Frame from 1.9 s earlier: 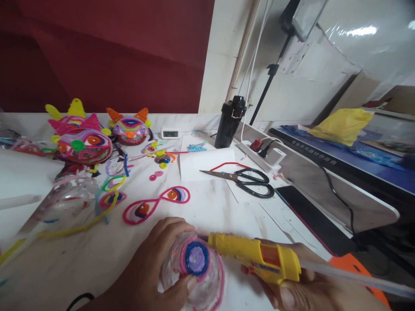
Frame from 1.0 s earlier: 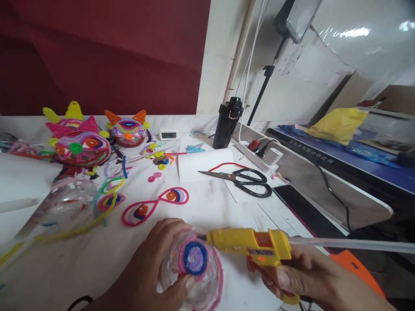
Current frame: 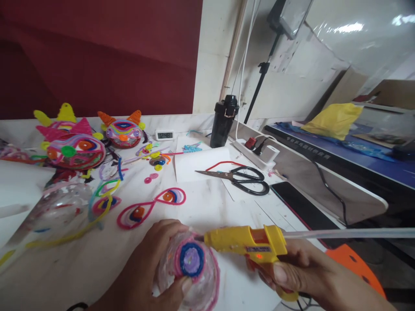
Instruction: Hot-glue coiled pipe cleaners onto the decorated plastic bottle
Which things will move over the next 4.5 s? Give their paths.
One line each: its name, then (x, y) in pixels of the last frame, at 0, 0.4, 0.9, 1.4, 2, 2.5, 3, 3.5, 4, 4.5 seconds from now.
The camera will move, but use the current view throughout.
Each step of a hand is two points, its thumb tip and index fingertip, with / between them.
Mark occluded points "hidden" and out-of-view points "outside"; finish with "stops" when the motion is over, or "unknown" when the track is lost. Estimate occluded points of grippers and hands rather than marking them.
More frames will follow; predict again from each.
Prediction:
yellow hot glue gun: (253, 244) (252, 244) (260, 248) (264, 251) (258, 250) (272, 261) (290, 271) (237, 213) (241, 221) (241, 221)
pink pipe cleaner: (217, 271) (217, 272) (218, 273) (218, 273) (218, 274) (218, 273) (217, 272) (218, 270) (216, 261) (215, 258)
left hand: (172, 276)/(184, 232) (175, 275)/(194, 236) (179, 275)/(198, 238) (180, 274)/(197, 238) (178, 275)/(194, 238) (181, 272)/(197, 238) (178, 273)/(192, 237) (177, 274)/(193, 238) (181, 273)/(194, 241) (183, 273)/(196, 241)
right hand: (268, 271)/(255, 281) (266, 268)/(265, 283) (275, 274)/(262, 284) (277, 279)/(263, 288) (268, 276)/(264, 290) (287, 292)/(265, 291) (284, 290)/(264, 262) (254, 221)/(238, 211) (218, 265)/(211, 257) (218, 263)/(205, 263)

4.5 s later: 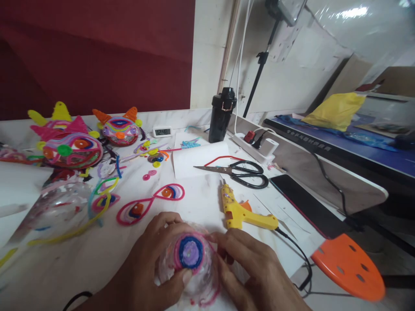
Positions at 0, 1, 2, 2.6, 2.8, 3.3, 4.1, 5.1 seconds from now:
clear plastic bottle dome with blue and purple coil: (188, 264) (188, 264) (187, 264) (187, 265) (188, 265) (187, 267) (187, 266) (183, 274)
pink pipe cleaner: (213, 251) (207, 253) (207, 254) (207, 257) (207, 257) (207, 259) (207, 258) (207, 284)
left hand: (182, 265)/(194, 235) (180, 265)/(190, 230) (181, 267)/(196, 237) (179, 268)/(196, 239) (182, 268)/(195, 238) (179, 267)/(196, 238) (180, 268)/(194, 238) (179, 278)/(182, 240)
right hand: (216, 256)/(203, 255) (214, 266)/(198, 253) (204, 260)/(189, 260) (202, 273)/(188, 269) (202, 273)/(190, 271) (205, 269)/(189, 262) (203, 267)/(188, 260) (213, 271)/(182, 246)

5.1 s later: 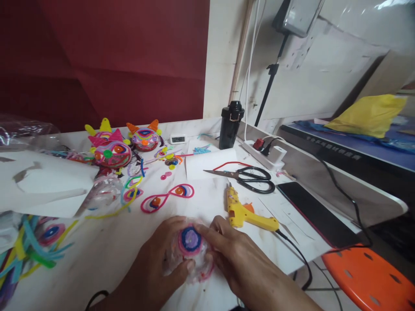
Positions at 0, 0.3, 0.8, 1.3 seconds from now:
pink pipe cleaner: (208, 263) (208, 264) (210, 253) (210, 251)
left hand: (186, 255)/(190, 226) (189, 251)/(194, 222) (190, 255)/(196, 220) (188, 250)/(194, 218)
right hand: (213, 253)/(190, 232) (212, 254)/(190, 234) (212, 254)/(195, 237) (211, 253)/(196, 242)

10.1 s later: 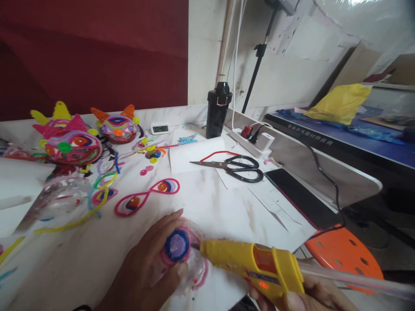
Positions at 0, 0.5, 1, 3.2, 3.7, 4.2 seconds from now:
yellow hot glue gun: hidden hidden (267, 244) (227, 212) (227, 212) (225, 208)
pink pipe cleaner: (206, 266) (205, 259) (205, 257) (191, 249) (190, 248) (198, 256)
left hand: (178, 255)/(182, 219) (179, 255)/(181, 222) (177, 256)/(180, 220) (171, 266)/(176, 217) stops

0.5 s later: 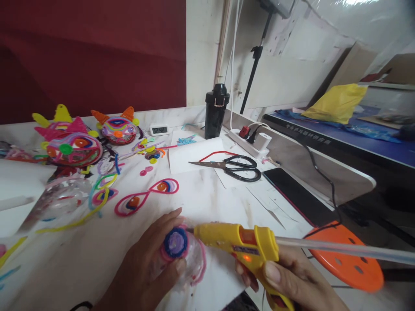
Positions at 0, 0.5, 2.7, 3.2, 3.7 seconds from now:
yellow hot glue gun: hidden (263, 240) (224, 210) (224, 210) (223, 206)
pink pipe cleaner: (204, 256) (204, 254) (190, 247) (189, 245) (196, 253)
left hand: (178, 252)/(180, 221) (176, 253)/(179, 218) (170, 263)/(175, 215) stops

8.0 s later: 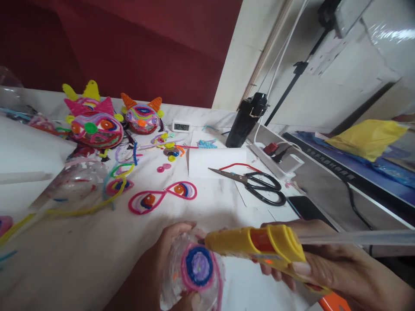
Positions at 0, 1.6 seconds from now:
left hand: (188, 291)/(191, 227) (176, 284)/(194, 227)

